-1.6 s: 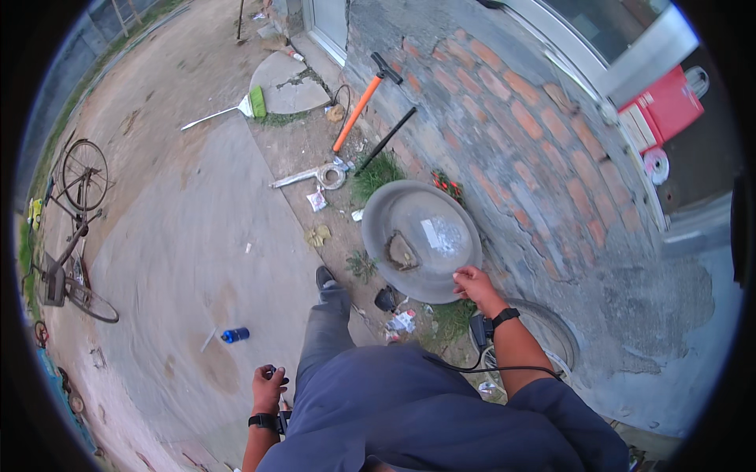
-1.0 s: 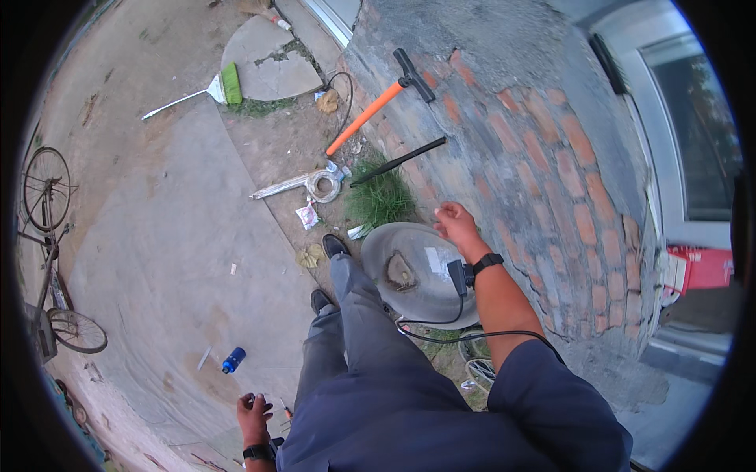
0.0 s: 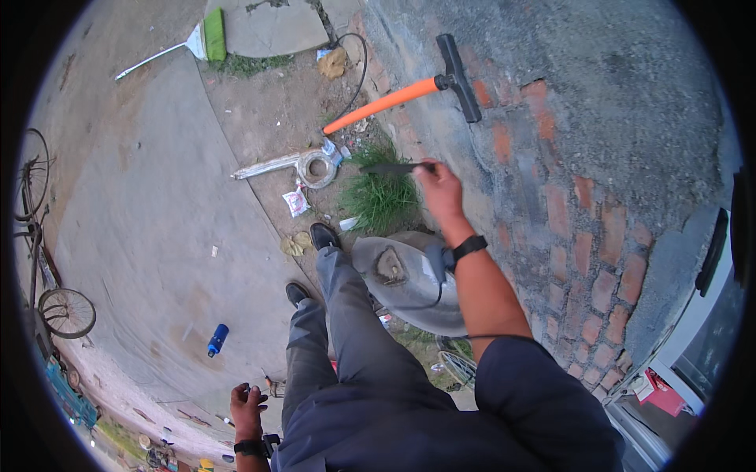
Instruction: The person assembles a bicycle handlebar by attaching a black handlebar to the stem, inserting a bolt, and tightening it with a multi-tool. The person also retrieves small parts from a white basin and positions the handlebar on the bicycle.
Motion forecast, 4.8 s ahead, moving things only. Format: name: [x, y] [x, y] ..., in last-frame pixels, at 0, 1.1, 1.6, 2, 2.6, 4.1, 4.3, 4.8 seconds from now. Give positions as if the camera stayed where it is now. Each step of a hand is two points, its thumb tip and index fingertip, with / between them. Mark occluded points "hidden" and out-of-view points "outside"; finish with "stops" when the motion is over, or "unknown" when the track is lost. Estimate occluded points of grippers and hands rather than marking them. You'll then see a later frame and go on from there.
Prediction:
black handlebar: [396, 169] [147, 358] [129, 395] [97, 374] [90, 381] [182, 469] outside outside
black stem clamp faceplate: hidden [198, 422] [163, 441] [149, 442] [150, 448] outside outside outside
left hand: [254, 389]/[247, 384] [183, 420]/[181, 408] [153, 444]/[146, 431] [142, 447]/[137, 436] [147, 453]/[147, 448] outside outside outside
right hand: [419, 169]/[425, 165] [93, 401]/[106, 360] unknown

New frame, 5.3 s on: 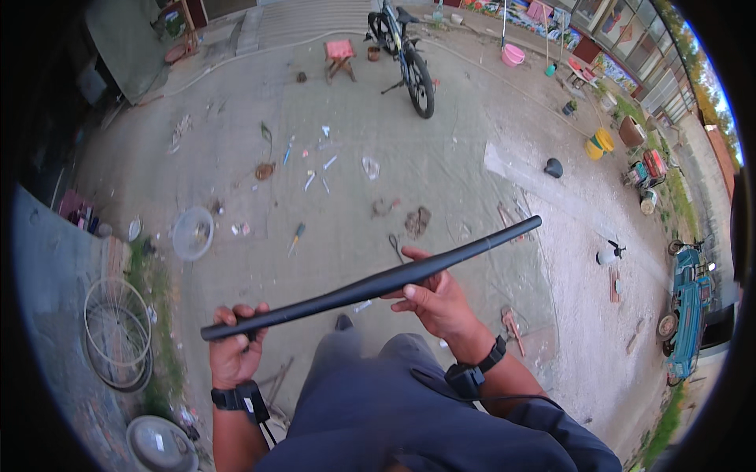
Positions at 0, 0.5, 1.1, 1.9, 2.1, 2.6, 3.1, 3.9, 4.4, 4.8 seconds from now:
black handlebar: [384, 282] [366, 138] [359, 49] [313, 14] [300, 18] [312, 20] [321, 24] outside outside outside
black stem clamp faceplate: [248, 335] [244, 176] [259, 94] hidden hidden hidden hidden hidden hidden hidden
left hand: [246, 340]/[229, 322] [247, 208]/[242, 194] [270, 94]/[270, 93] [304, 20]/[302, 19] [299, 20]/[297, 21] [308, 19]/[307, 20] [320, 22]/[318, 24] outside stops
right hand: [404, 287]/[403, 252] [377, 128]/[379, 125] [345, 53]/[353, 51] [318, 8]/[322, 9] [335, 1]/[340, 3] outside outside outside stops

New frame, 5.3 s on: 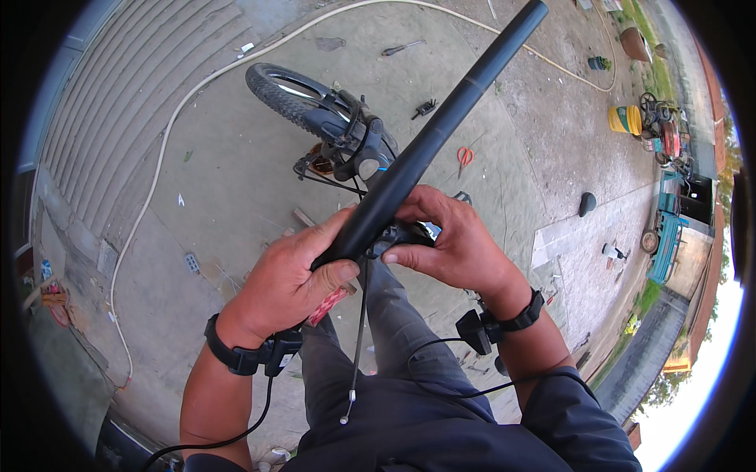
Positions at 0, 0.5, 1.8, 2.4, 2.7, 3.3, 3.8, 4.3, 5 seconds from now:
black handlebar: [390, 191] [397, 192] [392, 193] [392, 192] [391, 190] [377, 207] [337, 231] stops
black stem clamp faceplate: hidden hidden [282, 250] [302, 237] [276, 247] [254, 271] [184, 363] [309, 451] [402, 470]
left hand: [360, 267]/[357, 206] [362, 267]/[363, 206] [271, 244]/[281, 201] [292, 236]/[305, 203] [271, 246]/[284, 224] [248, 270]/[255, 247] [200, 381]/[175, 344] [311, 461]/[286, 435] outside/[385, 467]
right hand: [388, 262]/[388, 199] [388, 258]/[388, 198] [373, 202]/[370, 203] [372, 204]/[371, 207] [375, 202]/[366, 197] [409, 168]/[385, 164] [588, 253]/[564, 216] [332, 466]/[304, 458] [407, 470]/outside

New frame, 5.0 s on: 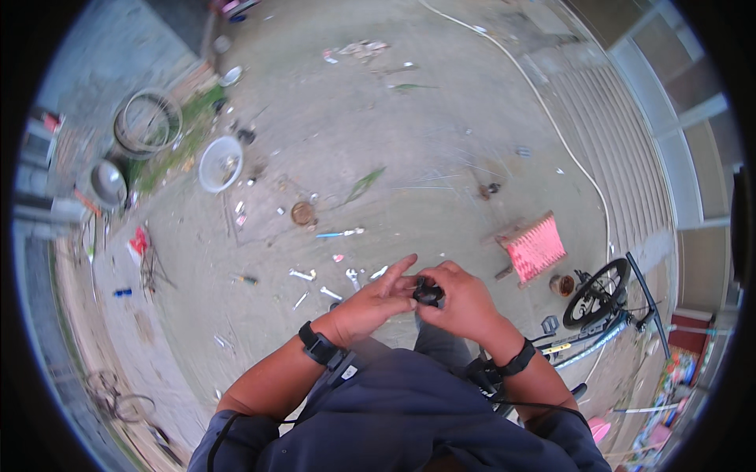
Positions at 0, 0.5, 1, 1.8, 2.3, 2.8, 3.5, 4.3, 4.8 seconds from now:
black stem clamp faceplate: [428, 293] [238, 270] [196, 186] [208, 176] [226, 185] [233, 180] stops
small metal bolts: hidden hidden hidden hidden hidden hidden hidden [232, 173] [229, 143]
left hand: [409, 300]/[412, 258] [220, 336]/[224, 328] [179, 269]/[183, 272] [193, 178]/[192, 180] [231, 176]/[230, 175] [232, 177]/[233, 176] [231, 181]/[230, 179] [230, 176]/[232, 176] [226, 143]/[228, 145]
right hand: [423, 302]/[426, 273] [236, 287]/[232, 262] [190, 196]/[196, 183] [201, 180]/[209, 176] [218, 186]/[230, 186] [226, 179]/[239, 182] stops

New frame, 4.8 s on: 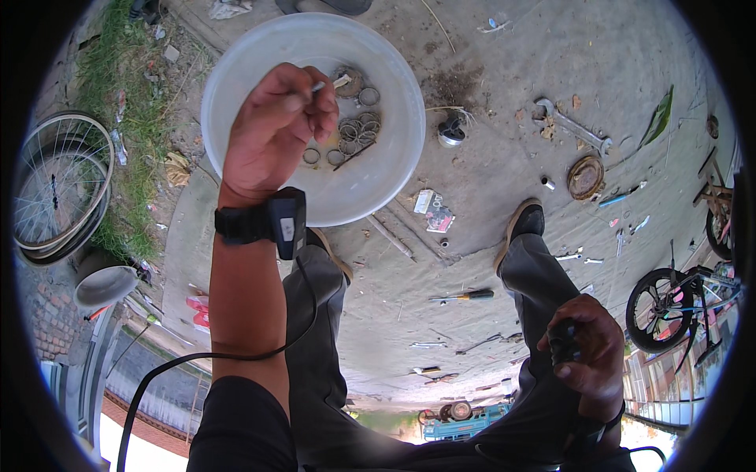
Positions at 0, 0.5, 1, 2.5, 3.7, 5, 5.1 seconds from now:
black stem clamp faceplate: [566, 341] [566, 343] [564, 344] [571, 344] [573, 348] [520, 460] outside
small metal bolts: [314, 88] hidden hidden [322, 143] hidden [265, 442] outside
left hand: [295, 96]/[309, 96] [336, 146]/[341, 140] [351, 146]/[350, 141] [330, 152]/[332, 141] [359, 139]/[354, 136] [312, 437]/[292, 427] outside
right hand: [559, 376]/[563, 308] [557, 378]/[562, 310] [556, 379]/[561, 310] [561, 379]/[566, 317] [562, 386]/[568, 319] outside/[521, 449] outside

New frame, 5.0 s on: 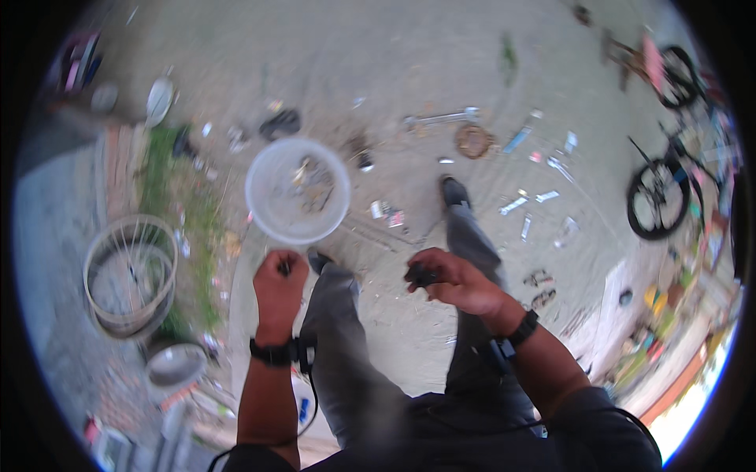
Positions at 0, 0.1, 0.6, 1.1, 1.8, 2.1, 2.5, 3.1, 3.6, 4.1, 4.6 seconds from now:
black stem clamp faceplate: [422, 275] [444, 292] [665, 286] hidden hidden hidden hidden hidden hidden hidden hidden
small metal bolts: [285, 267] [322, 297] [656, 276] hidden hidden hidden hidden hidden hidden hidden hidden
left hand: [301, 258]/[295, 259] [348, 287]/[343, 290] [655, 282]/[655, 280] unknown
right hand: [427, 293]/[411, 263] [435, 315]/[423, 276] [666, 301]/[663, 285] unknown

